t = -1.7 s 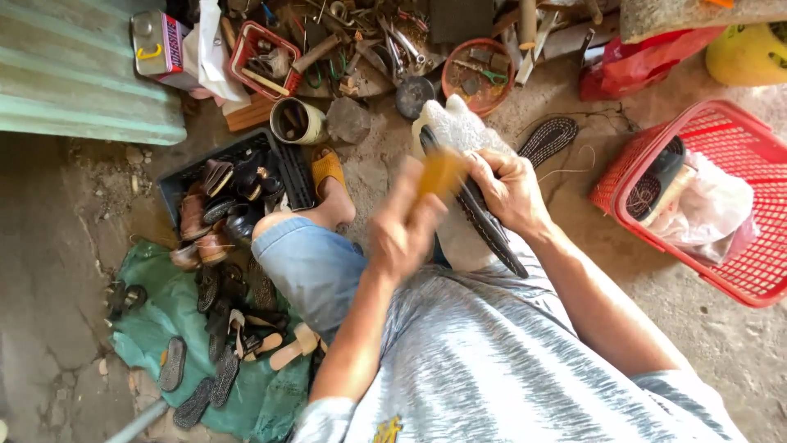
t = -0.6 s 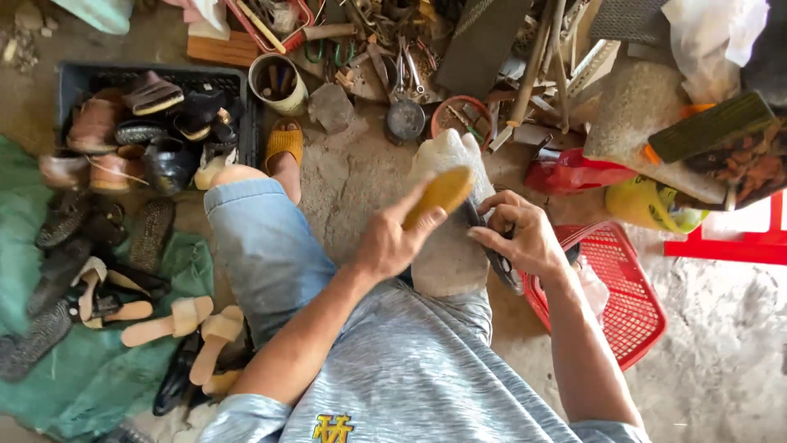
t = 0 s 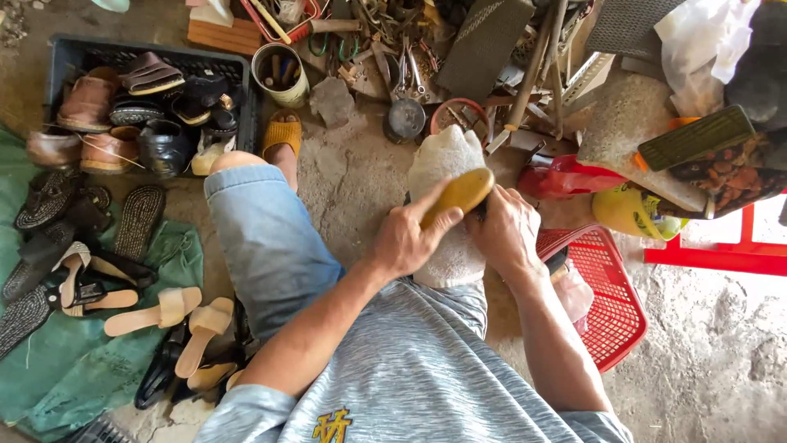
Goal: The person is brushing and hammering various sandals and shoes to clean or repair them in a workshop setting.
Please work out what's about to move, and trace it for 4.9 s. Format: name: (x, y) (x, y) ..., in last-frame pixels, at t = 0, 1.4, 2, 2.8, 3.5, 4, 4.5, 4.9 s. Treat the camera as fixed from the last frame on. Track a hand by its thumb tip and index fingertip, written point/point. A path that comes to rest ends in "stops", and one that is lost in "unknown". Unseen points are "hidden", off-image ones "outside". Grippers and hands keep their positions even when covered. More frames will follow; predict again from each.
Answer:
wooden shoe brush: (460, 196) (409, 178) (424, 182) (436, 142) (431, 182) (485, 182) (461, 208) (451, 193)
black two-strap sandal: (477, 215) (471, 207) (474, 197) (481, 200) (481, 200) (476, 200) (482, 183) (484, 195)
left hand: (453, 208)/(443, 178) (409, 192)/(395, 162) (427, 207)/(413, 168) (447, 171)/(435, 135) (429, 195)/(421, 158) (479, 208)/(475, 168) (459, 237)/(455, 195) (445, 216)/(439, 177)
right hand: (468, 214)/(482, 204) (504, 271)/(502, 259) (473, 235)/(479, 215) (494, 199)/(475, 177) (514, 196)/(475, 177) (528, 201)/(472, 181) (551, 205)/(482, 177) (552, 204)/(486, 176)

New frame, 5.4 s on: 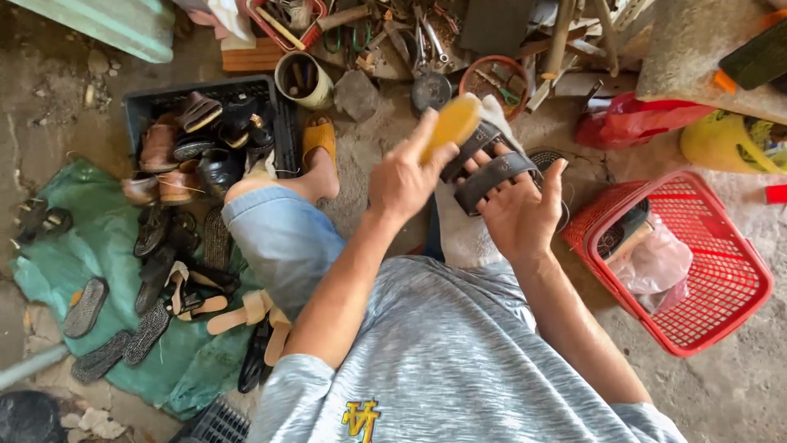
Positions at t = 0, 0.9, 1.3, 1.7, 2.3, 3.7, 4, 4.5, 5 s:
wooden shoe brush: (451, 128) (403, 110) (451, 92) (489, 195) (463, 152) (486, 202) (477, 155) (461, 171) (467, 214)
black two-strap sandal: (489, 170) (485, 194) (490, 224) (545, 141) (478, 161) (512, 128) (465, 157) (507, 118) (488, 131)
left hand: (455, 160)/(440, 122) (433, 157)/(419, 122) (464, 153)/(450, 108) (462, 225)/(466, 187) (461, 199)/(468, 200) (469, 227)/(475, 190) (465, 194)/(467, 175) (457, 212)/(454, 175) (448, 243)/(449, 206)
right hand: (563, 171)/(496, 152) (594, 218)/(576, 191) (564, 220)/(470, 194) (597, 153)/(538, 119) (528, 155)/(466, 155) (556, 116)/(490, 116) (514, 138)/(450, 157) (544, 115)/(502, 108) (522, 113)/(482, 124)

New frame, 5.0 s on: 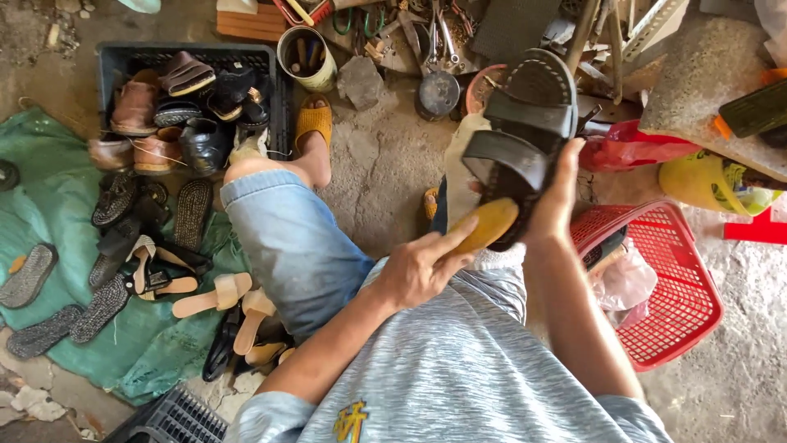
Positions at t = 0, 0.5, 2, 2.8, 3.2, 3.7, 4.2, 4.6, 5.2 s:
wooden shoe brush: (486, 225) (463, 145) (212, 176) (88, 223) (66, 155) (214, 238) (126, 242) (101, 256) (60, 201)
black two-strap sandal: (523, 145) (511, 237) (385, 58) (210, 201) (96, 131) hidden hidden hidden hidden
dark gray slide sandal: (113, 252) (113, 252) (113, 252) (113, 252) (113, 252) (113, 252) (113, 252) (113, 252) (105, 177)
left hand: (463, 252)/(468, 215) (458, 195)/(463, 162) (238, 214)/(201, 180) (154, 214)/(162, 228) (87, 134)/(114, 136) (236, 236)/(243, 241) (151, 241)/(153, 252) (125, 254)/(123, 259) (103, 202)/(110, 206)
right hand: (568, 135)/(513, 136) (546, 203)/(507, 225) (430, 121)/(435, 62) (307, 150)/(296, 122) (434, 170)/(439, 140) (428, 163)/(433, 138) (437, 161)/(445, 138) (504, 167)/(508, 146) (391, 156)/(392, 147)

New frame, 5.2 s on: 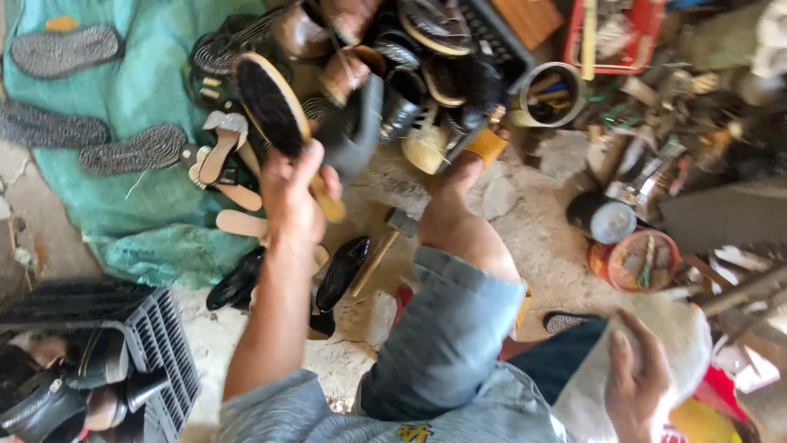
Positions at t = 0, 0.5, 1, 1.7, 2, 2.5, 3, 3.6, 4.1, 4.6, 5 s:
wooden shoe brush: (272, 106) outside (511, 276) (378, 259) (400, 252) (395, 245) (345, 206) (324, 186) (225, 145) (294, 303) (581, 441)
dark gray slide sandal: (348, 128) (643, 380) (623, 378) hidden hidden hidden hidden hidden hidden hidden (605, 403)
heeled sandal with silver woven strap: (220, 145) (220, 145) (220, 145) (220, 145) (220, 145) (220, 145) (220, 145) (220, 145) (243, 133) (446, 268) outside
mallet with wooden handle: (384, 245) (384, 245) (384, 245) (384, 245) (397, 244) (392, 245) (376, 217) (357, 186) (357, 186) hidden hidden
left hand: (318, 146)/(309, 142) (587, 423)/(650, 435) (521, 314)/(513, 292) (375, 287)/(365, 280) (390, 273)/(381, 259) (395, 266)/(380, 261) (361, 228)/(345, 244) (319, 214)/(307, 197) (239, 169)/(223, 164) (374, 326)/(373, 296) outside
right hand: (622, 336)/(619, 319) (648, 438)/(658, 393) (615, 402)/(616, 396) outside unknown

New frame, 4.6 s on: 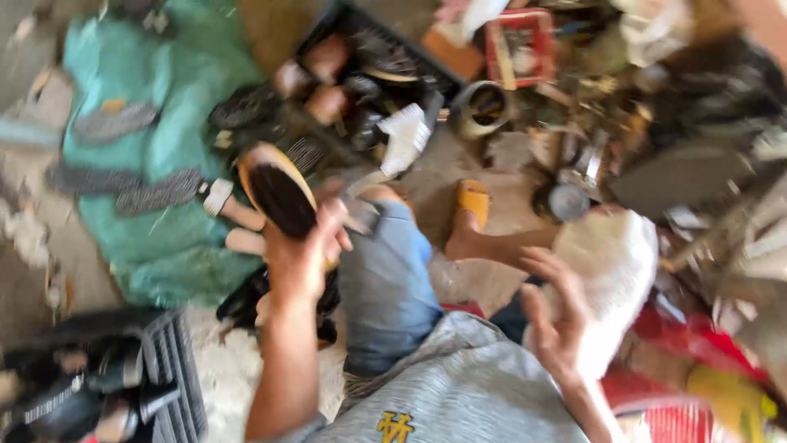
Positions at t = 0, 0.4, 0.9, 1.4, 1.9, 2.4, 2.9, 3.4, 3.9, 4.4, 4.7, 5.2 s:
wooden shoe brush: (279, 192) (540, 322) (583, 334) (640, 341) (655, 336) (634, 281) (641, 254) (600, 272) (628, 261) (636, 267) (627, 334) (624, 311)
heeled sandal with silver woven strap: (387, 160) (610, 295) (610, 325) (637, 316) (647, 316) (654, 332) (653, 330) (653, 328) (685, 333) (685, 330) (659, 311) (648, 311)
left hand: (339, 206)/(340, 198) (551, 352)/(545, 332) (606, 374)/(596, 324) (609, 347)/(624, 312) (623, 332)/(649, 304) (616, 294)/(619, 258) (621, 278)/(634, 246) (585, 296)/(589, 256) (608, 297)/(610, 254) (611, 298)/(618, 256) (602, 346)/(613, 312) (622, 335)/(612, 292)
right hand: (530, 288)/(526, 259) (581, 332)/(571, 312) (628, 360)/(611, 334) (607, 359)/(644, 330) (609, 357)/(657, 331) (687, 370)/(656, 329) (686, 371)/(668, 319) (697, 372)/(649, 321) (719, 363)/(662, 322) (717, 360)/(661, 314) (702, 357)/(668, 308) (654, 363)/(675, 320)

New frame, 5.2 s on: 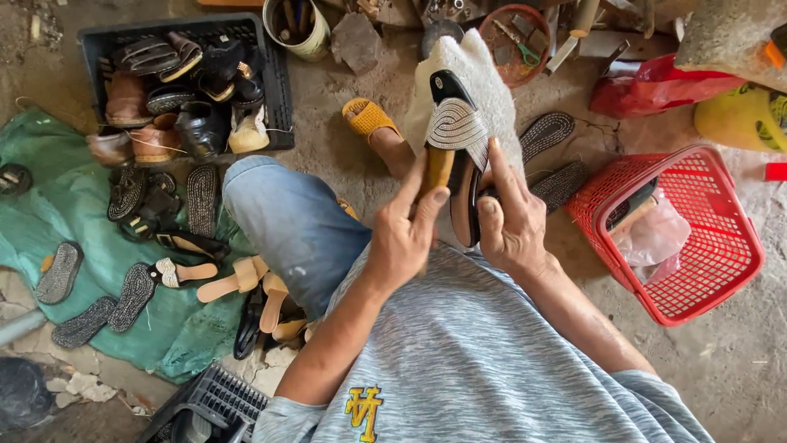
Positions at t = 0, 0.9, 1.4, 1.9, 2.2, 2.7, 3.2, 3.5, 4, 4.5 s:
wooden shoe brush: (440, 169) (426, 231) (229, 170) (91, 287) (84, 311) (97, 309) (119, 278) (137, 283) (147, 268) (165, 223)
heeled sandal with silver woven strap: (459, 154) (506, 113) (388, 240) (327, 246) (318, 246) (325, 245) (321, 237) (330, 234) (333, 235) (341, 236)
left hand: (442, 198)/(427, 155) (417, 272)/(418, 229) (273, 214)/(299, 171) (220, 251)/(199, 252) (217, 262)/(204, 269) (227, 263)/(218, 271) (232, 244)/(225, 248) (246, 243)/(233, 254) (250, 236)/(248, 246) (263, 220)/(249, 215)
right hand: (493, 200)/(496, 140) (581, 129)/(524, 102) (466, 209)/(408, 187) (385, 280)/(373, 208) (386, 262)/(368, 240) (384, 263)/(368, 219) (389, 259)/(368, 224) (390, 253)/(366, 204) (389, 258)/(369, 210) (405, 270)/(399, 216)

